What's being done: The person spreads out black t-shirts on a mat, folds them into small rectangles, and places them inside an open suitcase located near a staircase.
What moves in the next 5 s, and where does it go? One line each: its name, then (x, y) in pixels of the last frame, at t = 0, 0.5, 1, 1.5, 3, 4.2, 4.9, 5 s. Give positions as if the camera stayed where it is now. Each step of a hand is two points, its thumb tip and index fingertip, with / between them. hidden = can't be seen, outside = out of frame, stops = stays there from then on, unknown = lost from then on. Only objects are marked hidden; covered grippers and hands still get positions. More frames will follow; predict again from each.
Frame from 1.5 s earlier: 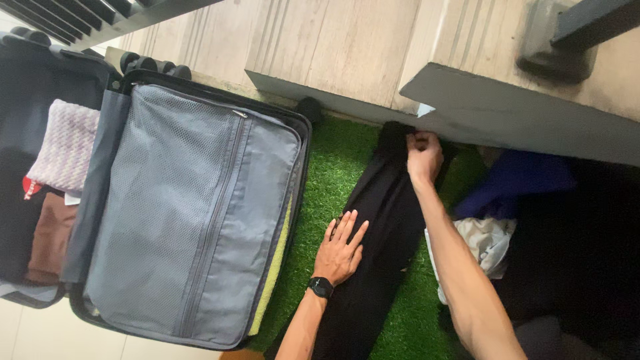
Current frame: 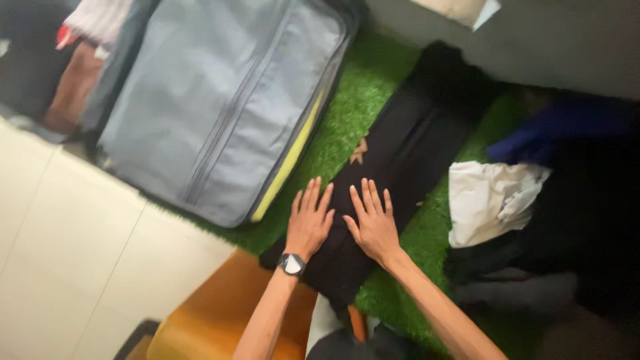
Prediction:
black t-shirt with tan cappuccino print: (388, 175) (381, 181) (374, 190) (355, 212) (419, 137) (388, 223) stops
left hand: (333, 211)/(328, 184) (282, 245)/(269, 238) (273, 250)/(264, 247) (241, 267)/(230, 262) (371, 136)/(358, 129) (343, 188)/(340, 171) (373, 147)/(368, 148) (373, 151)/(368, 150)
right hand: (345, 216)/(354, 185) (323, 315)/(313, 279) (340, 302)/(326, 289) (325, 335)/(309, 325) (418, 197)/(423, 202) (430, 240)/(433, 234) (412, 152)/(414, 154) (413, 150)/(417, 151)

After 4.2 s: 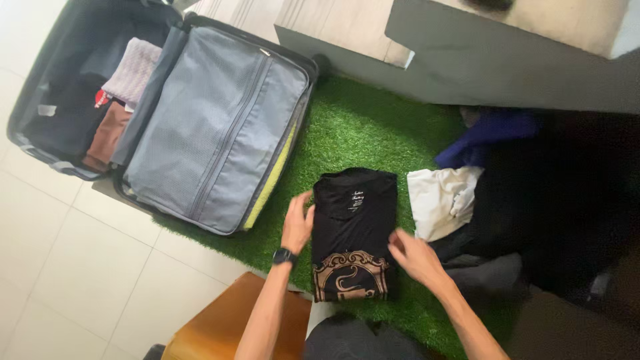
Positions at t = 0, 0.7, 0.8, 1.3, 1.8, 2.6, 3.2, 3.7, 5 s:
black t-shirt with tan cappuccino print: (354, 235) (355, 235) (355, 236) (357, 234) (355, 240) (353, 236) (353, 240) (350, 243) (360, 197)
left hand: (312, 207)/(309, 193) (335, 172)/(332, 172) (337, 175)/(334, 175) (324, 172)/(323, 170) (313, 192)/(315, 190) (321, 183)/(313, 178) (339, 315)/(348, 279) (311, 295)/(321, 273) (338, 147)/(328, 139)
right hand: (393, 248)/(396, 243) (367, 173)/(371, 175) (367, 170)/(372, 172) (373, 177)/(380, 174) (374, 213)/(382, 188) (371, 277)/(371, 251) (383, 305)/(374, 283) (389, 299)/(383, 285) (393, 144)/(395, 143)

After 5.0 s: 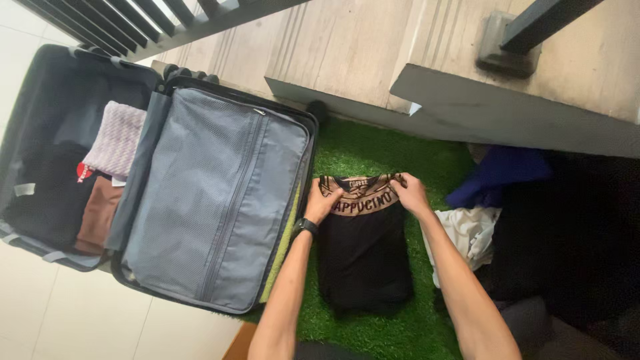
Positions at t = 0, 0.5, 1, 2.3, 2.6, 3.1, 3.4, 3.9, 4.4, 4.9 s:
black t-shirt with tan cappuccino print: (364, 240) (360, 250) (359, 276) (360, 281) (359, 280) (358, 280) (356, 283) (366, 275) (361, 277) (365, 273)
left hand: (336, 189)/(325, 179) (328, 213)/(323, 208) (322, 302)/(325, 296) (361, 278)/(358, 253) (365, 282)/(356, 252) (335, 273)/(307, 246) (330, 269)/(321, 253) (311, 312)/(324, 298) (328, 261)/(324, 256) (331, 236)/(327, 233)
right hand: (393, 181)/(395, 179) (404, 215)/(400, 206) (406, 304)/(396, 293) (371, 272)/(368, 247) (364, 274)/(362, 249) (371, 270)/(371, 245) (382, 283)/(378, 260) (397, 325)/(388, 313) (372, 255)/(375, 246) (382, 241)/(386, 237)

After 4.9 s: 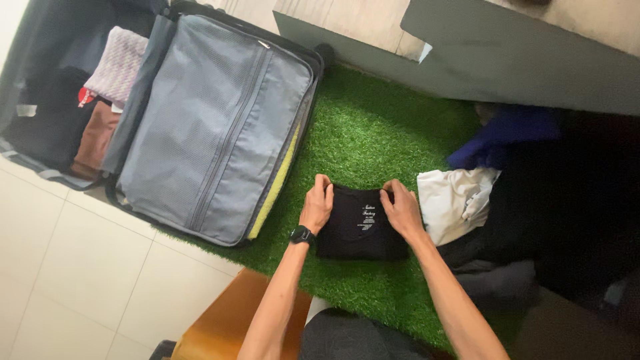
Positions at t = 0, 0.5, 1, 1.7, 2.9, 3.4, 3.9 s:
black t-shirt with tan cappuccino print: (362, 223) (363, 225) (366, 225) (360, 217) (296, 261) (171, 245) (134, 228)
left hand: (331, 185)/(326, 182) (332, 195)/(326, 188) (362, 212)/(363, 189) (327, 226)/(312, 217) (242, 281)/(251, 252) (115, 271)/(125, 239) (73, 257)/(93, 231)
right hand: (381, 193)/(386, 190) (384, 195)/(393, 190) (376, 214)/(386, 189) (395, 233)/(405, 226) (340, 256)/(340, 238) (206, 240)/(219, 212) (169, 210)/(178, 185)

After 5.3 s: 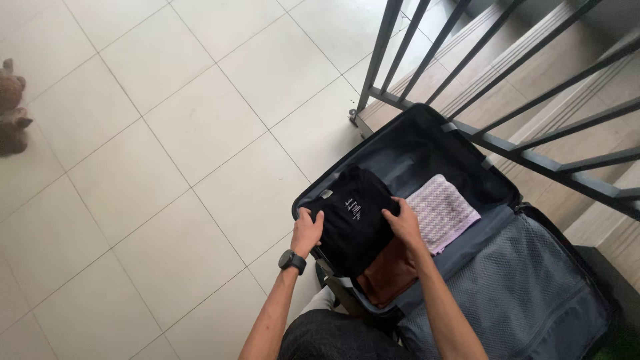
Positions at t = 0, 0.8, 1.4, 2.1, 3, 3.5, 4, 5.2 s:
black t-shirt with tan cappuccino print: (352, 218) (392, 171) (400, 161) (394, 165) (396, 168) (396, 167) (396, 166) (403, 148)
left hand: (320, 212)/(308, 212) (360, 176)/(353, 171) (382, 176)/(387, 160) (399, 205)/(391, 160) (396, 205)/(396, 164) (397, 208)/(391, 163) (394, 205)/(389, 160) (397, 201)/(407, 188)
right hand: (383, 209)/(393, 195) (427, 169)/(431, 155) (386, 193)/(395, 165) (394, 163)/(393, 144) (395, 174)/(403, 156) (396, 170)/(409, 149) (401, 174)/(420, 155) (403, 215)/(416, 196)

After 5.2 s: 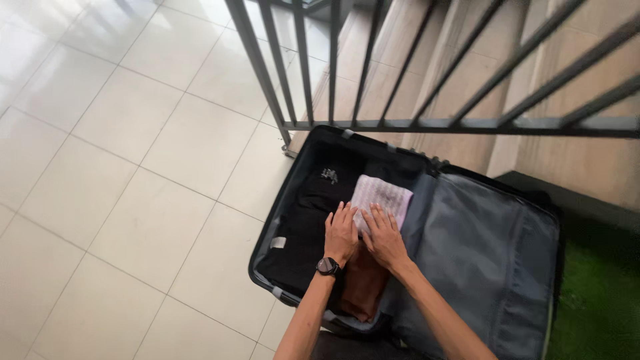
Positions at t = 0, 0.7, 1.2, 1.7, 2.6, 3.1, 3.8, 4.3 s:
left hand: (352, 222)/(354, 206) (456, 274)/(461, 255) (480, 292)/(484, 268) (489, 295)/(491, 272) outside outside outside outside
right hand: (364, 232)/(364, 210) (461, 278)/(465, 257) (492, 298)/(493, 272) (506, 309)/(504, 283) outside outside outside outside

